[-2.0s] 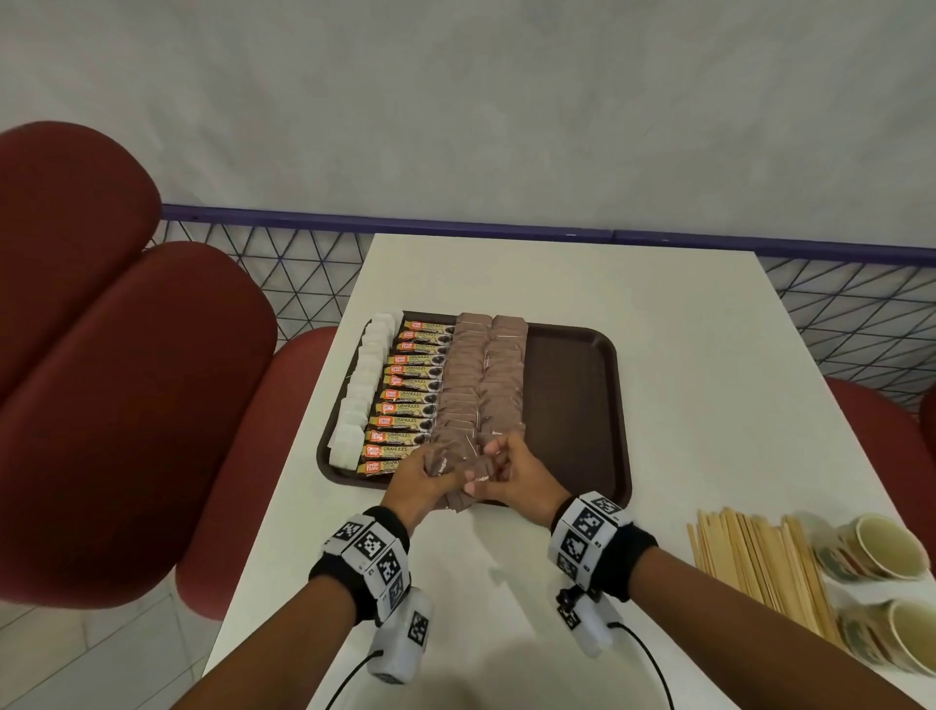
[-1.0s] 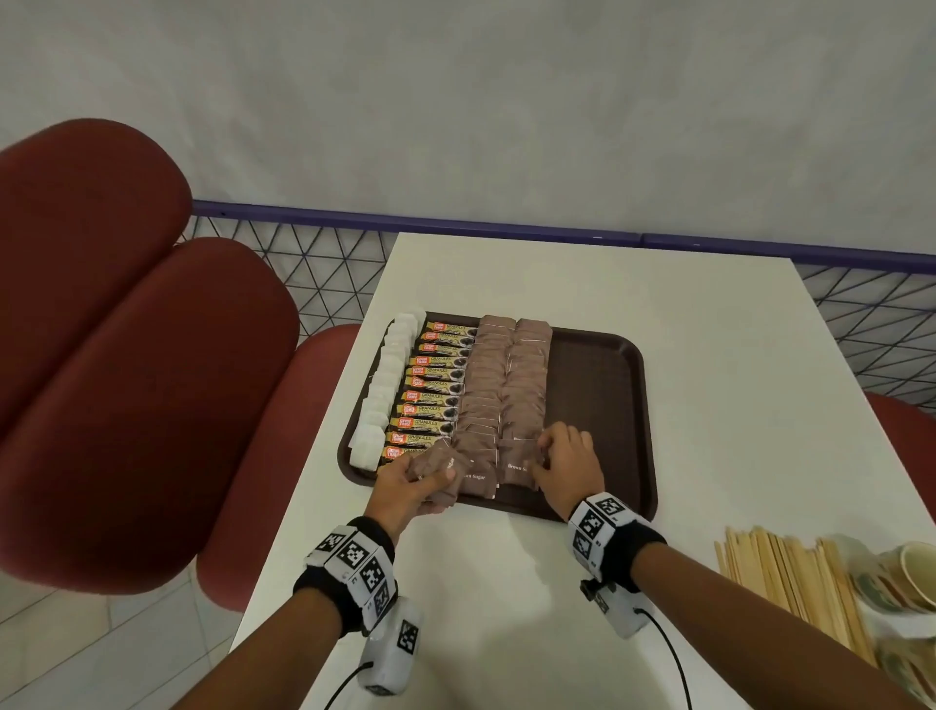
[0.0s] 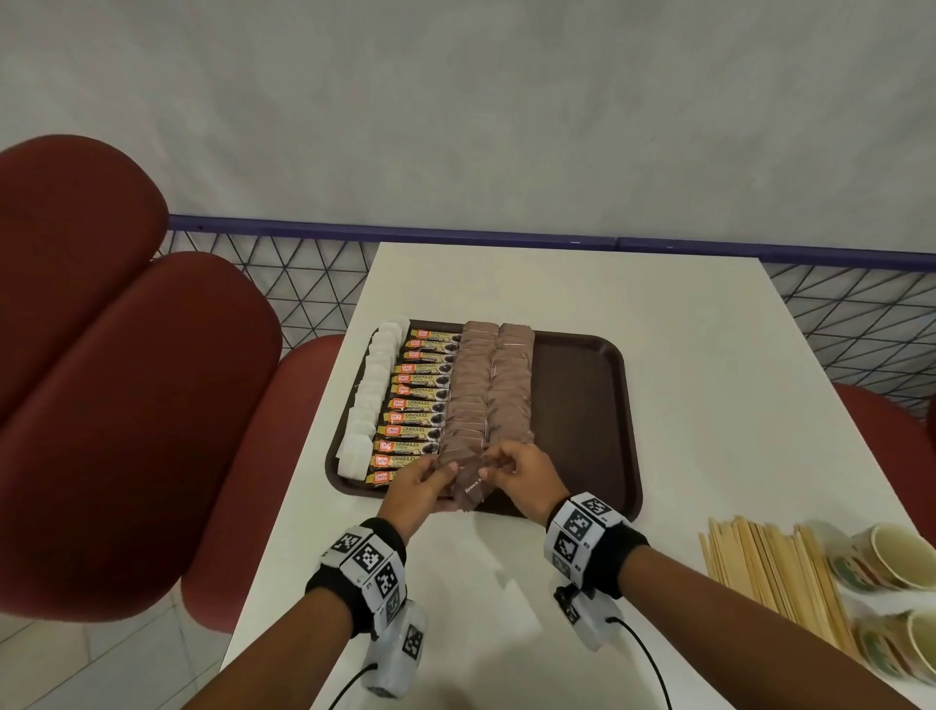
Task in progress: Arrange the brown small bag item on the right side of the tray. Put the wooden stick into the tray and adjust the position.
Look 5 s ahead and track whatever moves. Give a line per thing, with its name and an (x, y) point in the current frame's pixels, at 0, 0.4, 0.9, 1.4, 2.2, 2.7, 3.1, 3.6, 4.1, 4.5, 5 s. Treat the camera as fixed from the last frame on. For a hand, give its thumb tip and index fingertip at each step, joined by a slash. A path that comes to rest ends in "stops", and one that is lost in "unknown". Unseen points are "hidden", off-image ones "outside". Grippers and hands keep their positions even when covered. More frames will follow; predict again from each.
bundle of wooden stir sticks: (777, 583) (777, 583) (777, 583) (777, 583) (777, 583) (790, 590) (775, 589) (742, 580) (731, 593) (728, 591) (739, 526)
handful of brown sugar packets: (461, 474) (417, 447) (415, 464) (467, 474) (499, 487) (512, 488) stops
brown sugar packet: (477, 482) (508, 464) (505, 484) hidden hidden hidden hidden hidden hidden hidden hidden
left hand: (456, 465)/(460, 460) (410, 446)/(408, 439) (406, 467)/(406, 460) (470, 481)/(472, 469) (453, 483)/(458, 471) (586, 535)/(615, 539) (611, 551)/(632, 553) (620, 559)/(634, 538) (644, 560)/(649, 515) (643, 561)/(662, 520) (595, 480)/(626, 478)
right hand: (483, 467)/(482, 461) (520, 457)/(524, 451) (515, 472)/(527, 457) (476, 478)/(472, 464) (513, 477)/(521, 445) (695, 572)/(819, 558) (714, 586)/(813, 561) (705, 591)/(760, 560) (698, 580)/(707, 551) (695, 581)/(700, 550) (710, 534)/(720, 522)

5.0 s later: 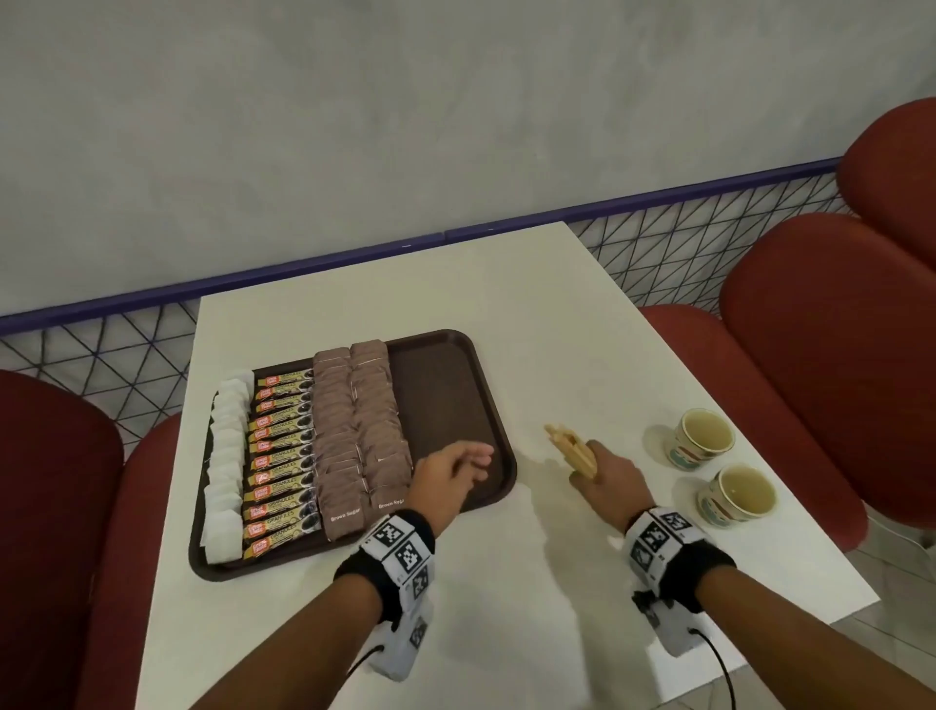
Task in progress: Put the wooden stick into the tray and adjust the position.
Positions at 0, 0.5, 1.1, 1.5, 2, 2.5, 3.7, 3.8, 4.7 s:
bundle of wooden stir sticks: (582, 458) (469, 386) (436, 398) (414, 426) (405, 426) (393, 440) (416, 413) (421, 412) (463, 406)
left hand: (466, 464)/(490, 452) (408, 413)/(456, 411) (387, 412)/(437, 408) (391, 337)/(380, 308) (394, 363)/(376, 339) (402, 404)/(354, 367) (444, 414)/(425, 411) (443, 418)/(427, 410) (468, 405)/(457, 413)
right hand: (571, 471)/(577, 459) (435, 381)/(441, 373) (409, 411)/(409, 395) (409, 458)/(414, 408) (396, 461)/(420, 388) (377, 483)/(397, 421) (414, 467)/(417, 467) (419, 471)/(424, 464) (483, 399)/(473, 403)

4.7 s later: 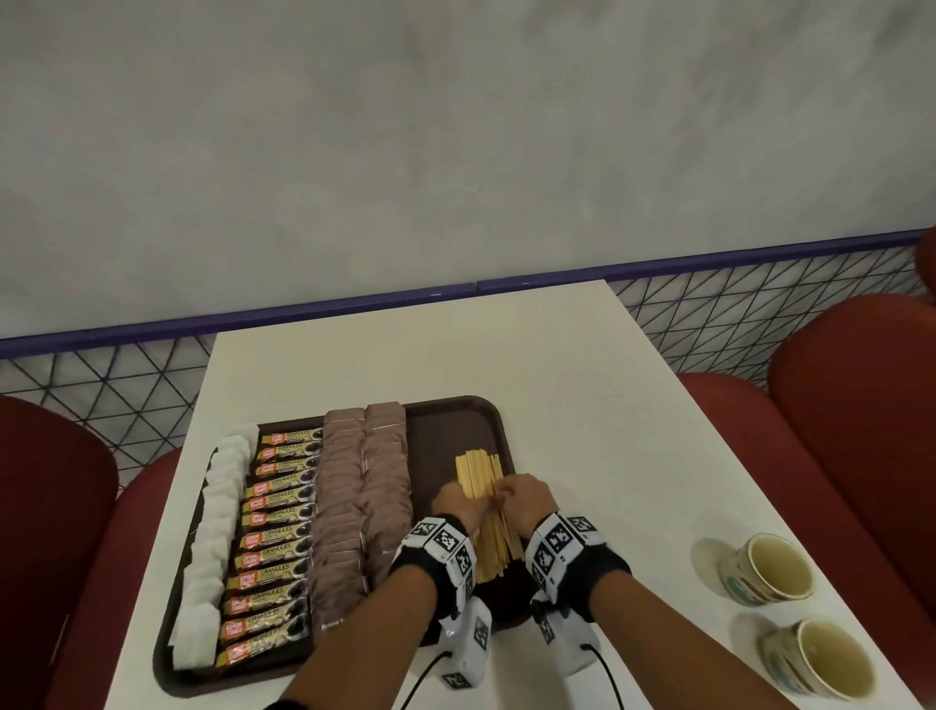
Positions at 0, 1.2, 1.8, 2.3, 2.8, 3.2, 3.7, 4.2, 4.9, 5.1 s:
bundle of wooden stir sticks: (487, 508) (465, 518) stops
left hand: (490, 492)/(477, 496) (431, 495)/(424, 495) (409, 472)/(435, 448) (410, 473)/(429, 447) (416, 476)/(440, 442) (424, 475)/(450, 441) (443, 471)/(468, 444) (450, 466)/(470, 443) (495, 454)/(495, 441) (480, 443)/(479, 424)
right hand: (510, 492)/(496, 492) (462, 512)/(447, 511) (468, 622)/(441, 610) (458, 613)/(429, 586) (484, 607)/(456, 581) (481, 601)/(450, 565) (497, 592)/(474, 567) (504, 583)/(482, 553) (495, 588)/(477, 555) (506, 584)/(481, 558)

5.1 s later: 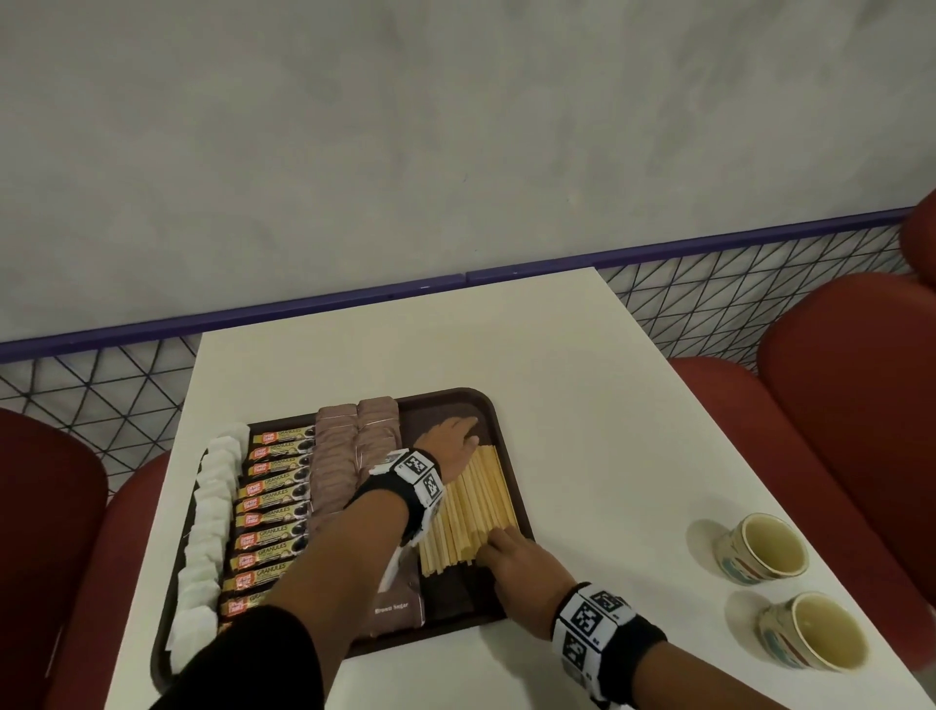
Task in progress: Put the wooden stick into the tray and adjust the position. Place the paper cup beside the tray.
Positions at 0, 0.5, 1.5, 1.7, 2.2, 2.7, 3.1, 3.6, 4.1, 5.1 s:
dark brown tray: (348, 526) (348, 526) (335, 423) (335, 407) (336, 404) (327, 410) stops
bundle of wooden stir sticks: (468, 509) (423, 396) stops
printed paper cup: (760, 549) (760, 549) (760, 549) (760, 549) (760, 549) (760, 549) (760, 549) (763, 550) (529, 388) (496, 385)
printed paper cup: (812, 632) (812, 632) (812, 632) (812, 632) (812, 632) (812, 632) (812, 632) (794, 616) (642, 413) (478, 332)
left hand: (473, 435)/(472, 416) (236, 510)/(257, 472) (174, 537)/(191, 519) (179, 515)/(183, 498) (179, 515)/(174, 494) (361, 441)/(342, 384) (718, 560)/(700, 463) (771, 580)/(755, 501) (546, 404)/(516, 364) (517, 399)/(481, 368)
right hand: (504, 574)/(478, 549) (523, 498)/(516, 474) (490, 454)/(489, 428) (484, 434)/(481, 409) (480, 429)/(480, 410) (579, 479)/(596, 416) (773, 586)/(828, 491) (784, 633)/(807, 574) (637, 427)/(633, 384) (475, 341)/(483, 298)

